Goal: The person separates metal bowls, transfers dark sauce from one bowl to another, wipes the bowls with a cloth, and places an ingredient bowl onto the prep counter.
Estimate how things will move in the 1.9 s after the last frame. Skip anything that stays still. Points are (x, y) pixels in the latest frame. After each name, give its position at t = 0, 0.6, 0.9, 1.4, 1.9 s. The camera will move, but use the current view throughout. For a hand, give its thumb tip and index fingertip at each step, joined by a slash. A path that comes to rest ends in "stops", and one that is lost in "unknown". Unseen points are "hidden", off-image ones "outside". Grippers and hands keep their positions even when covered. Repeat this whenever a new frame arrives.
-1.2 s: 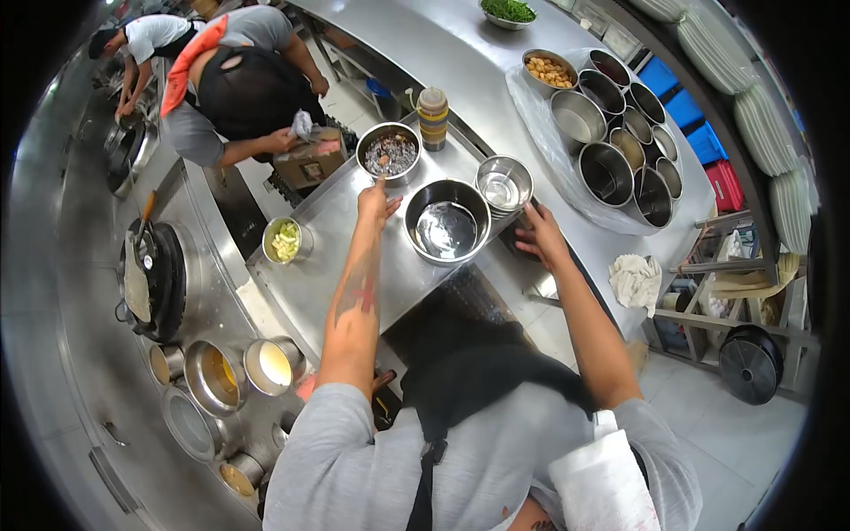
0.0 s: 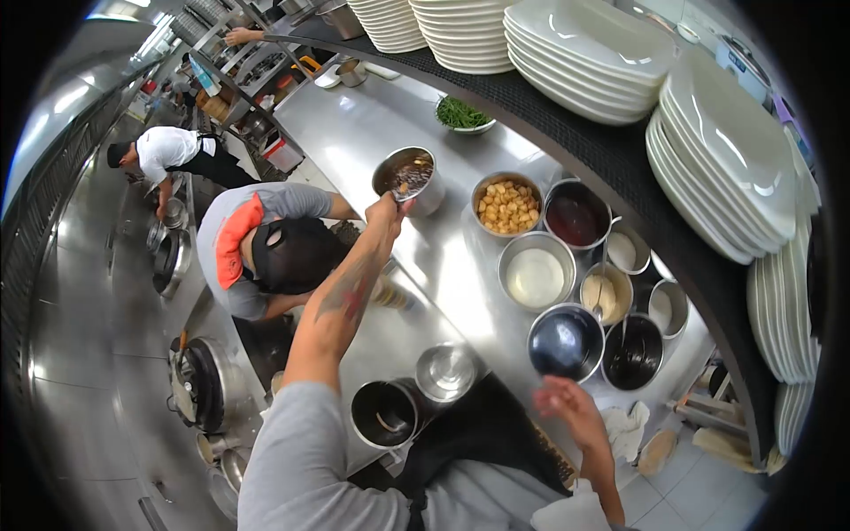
steel bowl of dark ingredients: (408, 181) (393, 87) stops
stack of small steel bowls: (446, 373) (446, 373) (446, 373) (447, 366) (358, 437)
left hand: (391, 192)/(396, 195) (424, 126)/(428, 133) (297, 282)/(323, 270) (326, 445)/(336, 439) (310, 455)/(320, 449)
right hand: (551, 399)/(546, 379) (546, 395)/(540, 374) (491, 437)/(487, 417) (460, 369)/(462, 367) (382, 435)/(393, 417)

